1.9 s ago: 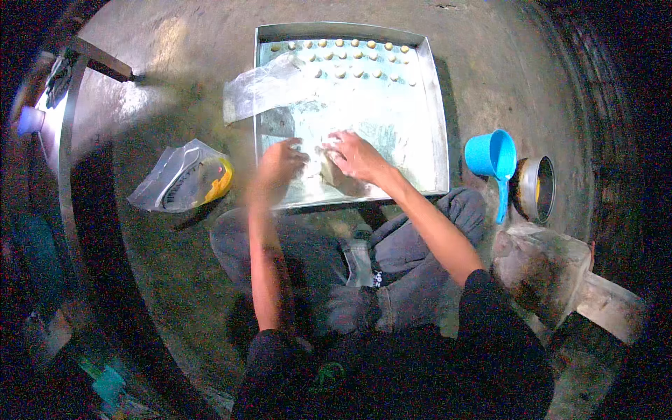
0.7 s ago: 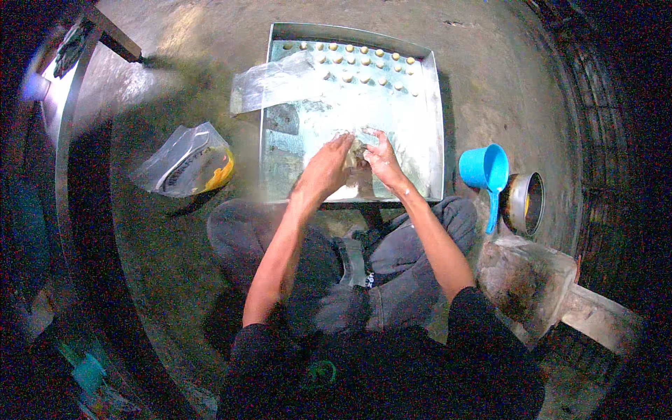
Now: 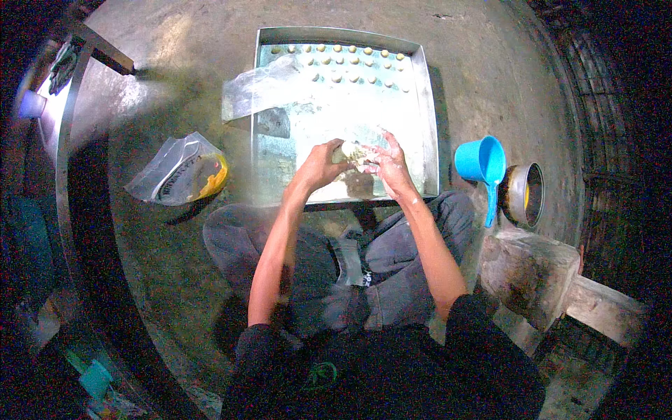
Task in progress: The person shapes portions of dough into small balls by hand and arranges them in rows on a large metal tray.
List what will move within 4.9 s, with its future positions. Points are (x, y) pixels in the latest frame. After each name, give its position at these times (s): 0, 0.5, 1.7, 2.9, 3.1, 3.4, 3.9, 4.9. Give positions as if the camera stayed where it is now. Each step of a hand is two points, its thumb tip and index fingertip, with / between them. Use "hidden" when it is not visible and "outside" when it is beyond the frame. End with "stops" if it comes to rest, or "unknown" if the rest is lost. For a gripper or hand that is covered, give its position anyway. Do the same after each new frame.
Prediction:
large lump of pale dough: (352, 153) (348, 150) (349, 154) (363, 151) (362, 153) (366, 144) (357, 160) (392, 142)
left hand: (350, 165)/(341, 144) (349, 159)/(337, 141) (351, 145)/(356, 143) (371, 150)/(368, 145) (370, 149)/(368, 143) (370, 159)/(362, 136) (329, 159)/(328, 140) (331, 160)/(325, 146)
right hand: (374, 155)/(378, 128) (391, 150)/(400, 128) (406, 148)/(413, 122) (399, 146)/(403, 122) (409, 147)/(417, 122) (399, 144)/(398, 127) (373, 171)/(364, 155) (404, 151)/(393, 139)

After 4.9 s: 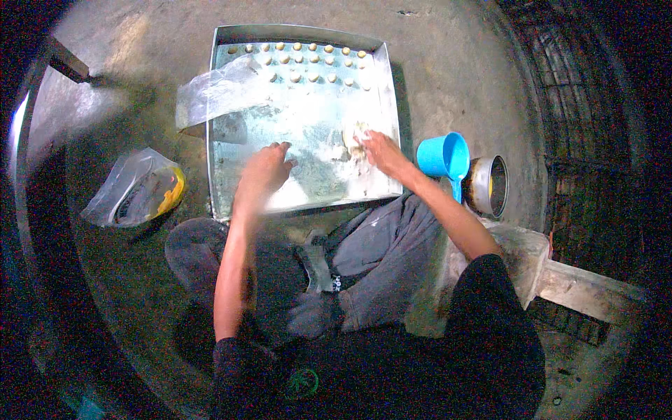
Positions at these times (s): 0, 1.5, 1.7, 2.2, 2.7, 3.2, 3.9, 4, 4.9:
large lump of pale dough: (355, 141) (363, 123) (366, 126) (369, 182) (303, 181) (263, 184) (266, 189) (286, 186) (352, 177)
left hand: (293, 163)/(286, 148) (293, 158)/(286, 142) (294, 159)/(286, 144) (282, 148)/(272, 132) (271, 138)/(260, 130) (258, 129)/(249, 116) (254, 130)/(245, 118) (255, 132)/(246, 119) (266, 141)/(259, 128)
right hand: (368, 149)/(356, 138) (378, 122)/(365, 111) (378, 130)/(367, 115) (378, 184)/(374, 172) (314, 183)/(310, 172) (261, 182)/(265, 172) (278, 194)/(276, 184) (295, 192)/(296, 183) (356, 183)/(357, 171)

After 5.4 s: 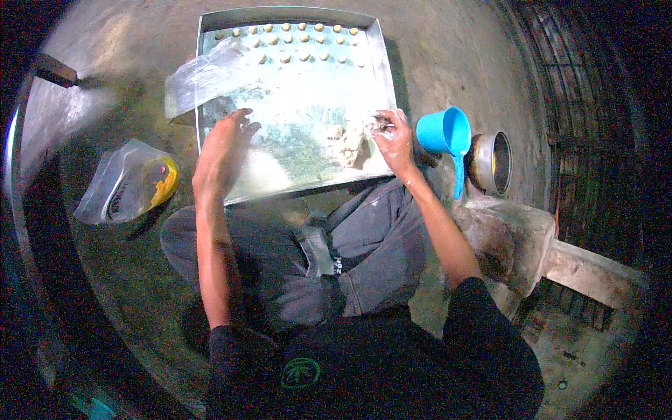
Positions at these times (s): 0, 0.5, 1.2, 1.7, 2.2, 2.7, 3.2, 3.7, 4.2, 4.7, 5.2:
large lump of pale dough: (350, 147) (342, 156) (345, 142) (363, 120) (361, 108) (371, 158) (317, 168) (242, 179) (249, 167) (250, 170) (328, 138)
left hand: (250, 131)/(246, 113) (252, 131)/(247, 115) (257, 130)/(251, 115) (255, 129)/(248, 114) (256, 129)/(249, 116) (260, 130)/(251, 115) (260, 128)/(249, 115) (253, 121)/(243, 107) (245, 117)/(234, 106) stops
right hand: (369, 135)/(372, 116) (349, 167)/(340, 149) (360, 145)/(349, 129) (377, 117)/(369, 100) (366, 104)/(364, 90) (371, 156)/(377, 152) (322, 167)/(325, 165) (241, 177)/(243, 170) (270, 143)/(263, 130) (257, 178)/(252, 166) (337, 142)/(332, 121)

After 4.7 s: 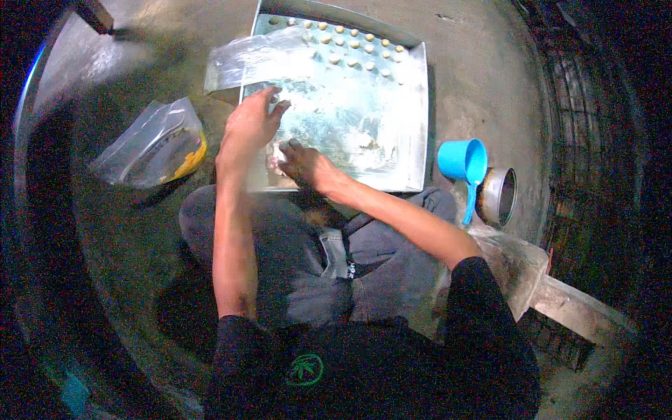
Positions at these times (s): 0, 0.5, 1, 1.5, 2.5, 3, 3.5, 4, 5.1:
large lump of pale dough: (280, 162) (363, 146) (365, 147) (353, 151) (343, 150) (332, 156) (332, 158) (358, 145) (346, 150)
left hand: (285, 106)/(276, 93) (291, 106)/(280, 93) (271, 87)/(268, 77) (283, 97)/(279, 87) (289, 101)/(282, 88) (294, 103)/(286, 90) (296, 103)/(287, 91) (294, 103)/(286, 92) (291, 110)/(284, 98)
right hand: (284, 171)/(281, 158) (370, 151)/(368, 130) (379, 148)/(376, 134) (353, 158)/(357, 139) (349, 160)/(348, 142) (338, 165)/(333, 146) (343, 168)/(342, 160) (372, 143)/(372, 125) (339, 168)/(342, 139)

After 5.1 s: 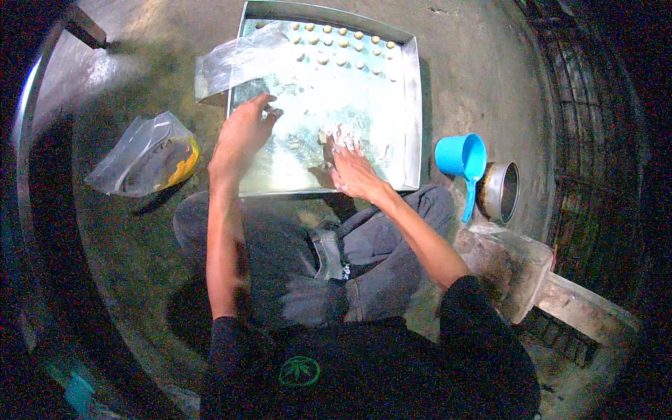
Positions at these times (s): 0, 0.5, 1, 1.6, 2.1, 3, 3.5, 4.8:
large lump of pale dough: (337, 150) (343, 142) (334, 144) (334, 144) (333, 150) (326, 152) (279, 151) (265, 156)
left hand: (277, 114)/(270, 102) (274, 125)/(273, 104) (274, 123)/(271, 105) (266, 108)/(259, 97) (268, 108)/(261, 97) (274, 107)/(265, 95) (264, 103)/(255, 93) (261, 101)/(252, 86)
right hand: (331, 168)/(333, 139) (351, 152)/(341, 128) (343, 155)/(329, 134) (339, 157)/(350, 130) (339, 167)/(345, 144) (333, 154)/(328, 133) (310, 167)/(296, 144) (278, 159)/(271, 141)

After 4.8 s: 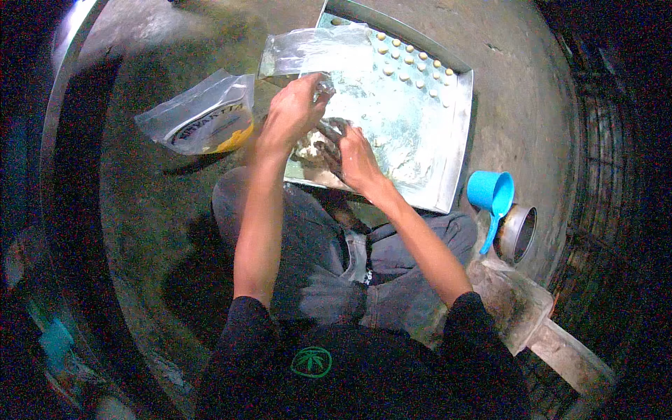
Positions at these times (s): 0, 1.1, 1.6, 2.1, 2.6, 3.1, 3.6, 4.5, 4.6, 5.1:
large lump of pale dough: (316, 148) (315, 155) (324, 159) (320, 147) (312, 148) (363, 155) (414, 159) (421, 153) (421, 151) (423, 142)
right hand: (328, 154)/(325, 136) (321, 166)/(306, 143) (340, 161)/(332, 147) (336, 156)/(329, 138) (309, 148)/(309, 128) (369, 166)/(366, 149) (420, 162)/(433, 139) (438, 164)/(426, 149) (443, 152)/(432, 135) (438, 137)/(429, 117)

